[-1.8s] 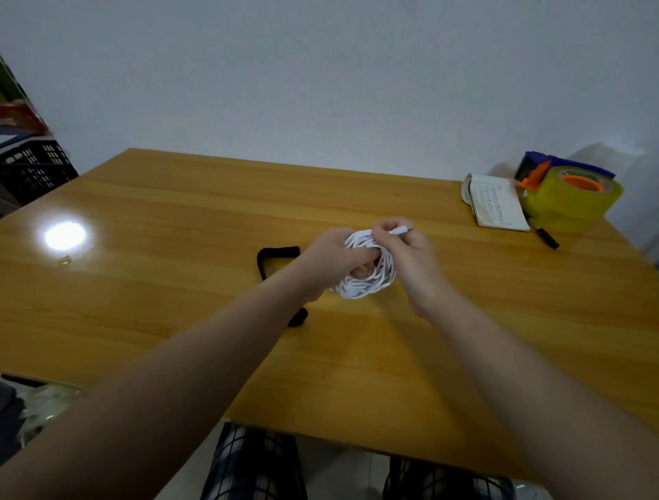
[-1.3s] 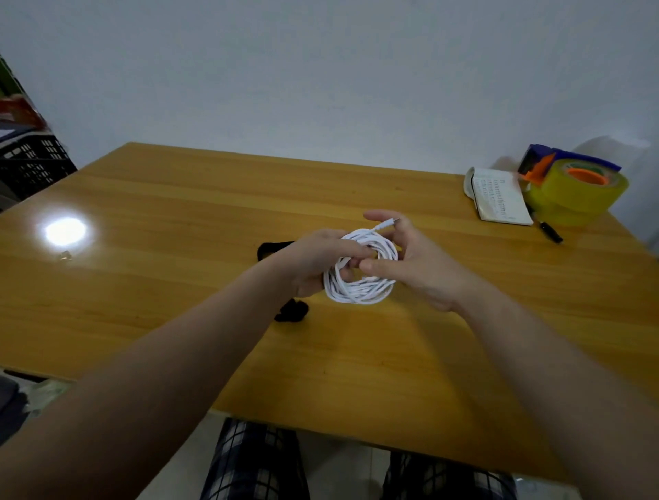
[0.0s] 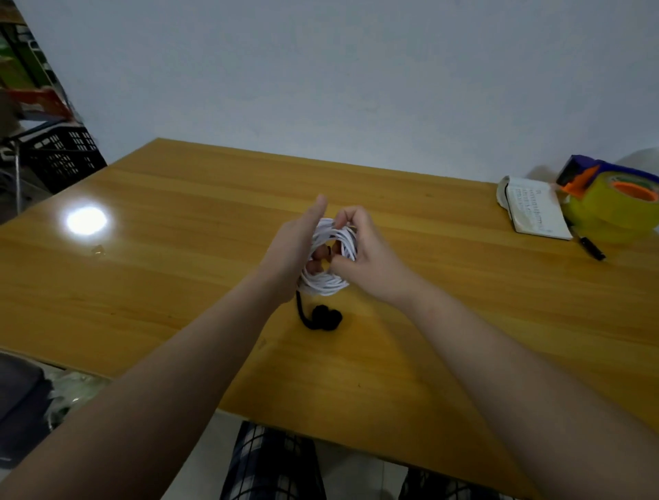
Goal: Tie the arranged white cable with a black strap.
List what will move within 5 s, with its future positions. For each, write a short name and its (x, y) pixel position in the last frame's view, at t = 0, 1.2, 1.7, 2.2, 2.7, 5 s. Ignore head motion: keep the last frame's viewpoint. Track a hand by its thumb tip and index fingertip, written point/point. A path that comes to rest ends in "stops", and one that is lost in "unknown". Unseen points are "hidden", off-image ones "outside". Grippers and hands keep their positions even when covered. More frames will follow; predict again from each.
coiled white cable: (327, 257) (325, 283) (359, 298) (360, 301) stops
black strap: (317, 318) (368, 266) (393, 264) (398, 275) (407, 273) (382, 281)
left hand: (326, 202)/(327, 242) (323, 236)/(325, 260) (372, 252)/(372, 264) (378, 257)/(390, 260) (389, 255)/(369, 281) (377, 258)/(370, 280)
right hand: (327, 260)/(330, 229) (362, 308)/(353, 286) (378, 259)/(382, 248) (385, 254)/(368, 255) (393, 273)/(401, 262) (382, 267)/(407, 271)

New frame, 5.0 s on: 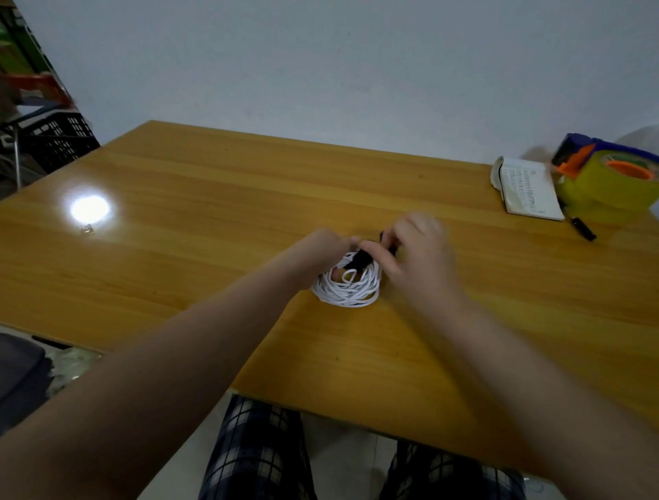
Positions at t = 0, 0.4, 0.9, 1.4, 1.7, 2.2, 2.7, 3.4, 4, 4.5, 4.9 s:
coiled white cable: (347, 281) (354, 281) (361, 280) (361, 293) (370, 291) (377, 295) (381, 287) (392, 289) (378, 279) (372, 277) (372, 283)
black strap: (364, 258) (373, 241) (375, 245) (380, 259) (385, 257) (390, 264) (389, 264) (399, 265) (384, 256) (385, 254) (391, 262)
left hand: (360, 236)/(354, 258) (370, 229)/(358, 248) (375, 253)/(367, 250) (378, 269)/(372, 255) (378, 265)/(377, 252) (383, 269)/(383, 259) (388, 261)/(394, 248) (393, 255)/(402, 237) (388, 242)/(387, 243) (382, 246)/(378, 244) (387, 251)/(387, 244)
right hand: (360, 242)/(387, 248) (373, 239)/(380, 245) (368, 248)/(363, 240) (372, 273)/(371, 250) (378, 281)/(376, 256) (388, 286)/(379, 257) (388, 285)/(379, 245) (400, 287)/(391, 259) (388, 264)/(393, 259) (406, 264)/(376, 247) (393, 275)/(380, 265)

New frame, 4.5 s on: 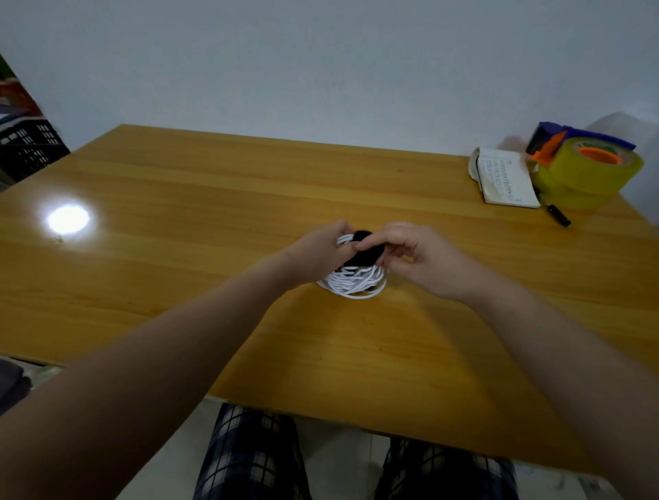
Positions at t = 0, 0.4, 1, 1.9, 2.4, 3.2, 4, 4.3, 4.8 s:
coiled white cable: (353, 274) (353, 279) (353, 271) (378, 285) (348, 268) (349, 271) (352, 237) (330, 246) (345, 256)
black strap: (364, 250) (370, 258) (374, 237) (388, 249) (359, 241) (360, 248) (363, 211) (341, 227) (368, 235)
left hand: (361, 242)/(358, 240) (366, 247)/(366, 240) (357, 241)/(357, 234) (392, 272)/(394, 235) (361, 250)/(365, 222) (364, 244)/(376, 230) (364, 212)/(362, 193) (342, 218)/(336, 209) (352, 237)/(353, 229)
right hand: (385, 259)/(354, 244) (372, 271)/(359, 261) (387, 237)/(369, 220) (384, 181)/(385, 229) (364, 256)/(358, 229) (361, 263)/(349, 241) (346, 236)/(344, 240) (344, 242)/(359, 257) (377, 231)/(373, 217)

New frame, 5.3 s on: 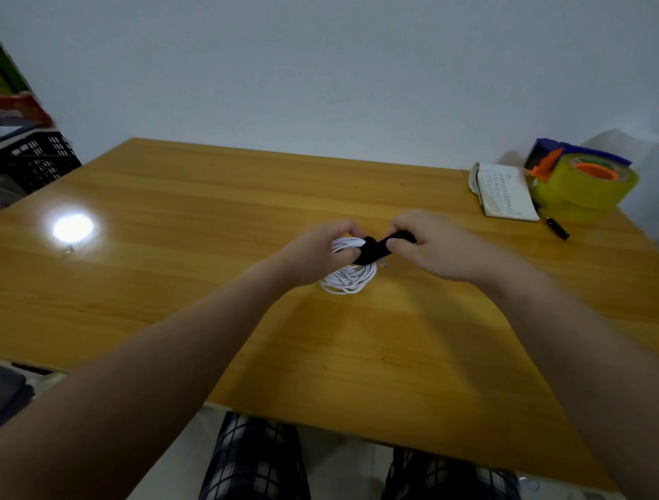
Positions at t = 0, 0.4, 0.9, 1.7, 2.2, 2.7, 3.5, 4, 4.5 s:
coiled white cable: (349, 269) (371, 290) (366, 278) (362, 256) (360, 244) (364, 243) (353, 239) (369, 255) (349, 219)
black strap: (376, 249) (387, 257) (373, 255) (380, 246) (381, 246) (385, 239) (367, 231) (382, 236) (358, 203)
left hand: (357, 250)/(361, 244) (386, 281)/(375, 258) (378, 260)/(377, 233) (361, 255)/(358, 246) (353, 246)/(350, 252) (366, 247)/(364, 244) (370, 211)/(368, 242) (370, 255)/(363, 240) (348, 194)/(335, 190)
right hand: (383, 240)/(385, 247) (385, 229)/(405, 213) (375, 234)/(365, 246) (370, 242)/(378, 237) (363, 243)/(371, 227) (372, 245)/(376, 223) (359, 248)/(362, 212) (382, 204)/(369, 221) (361, 177)/(359, 191)

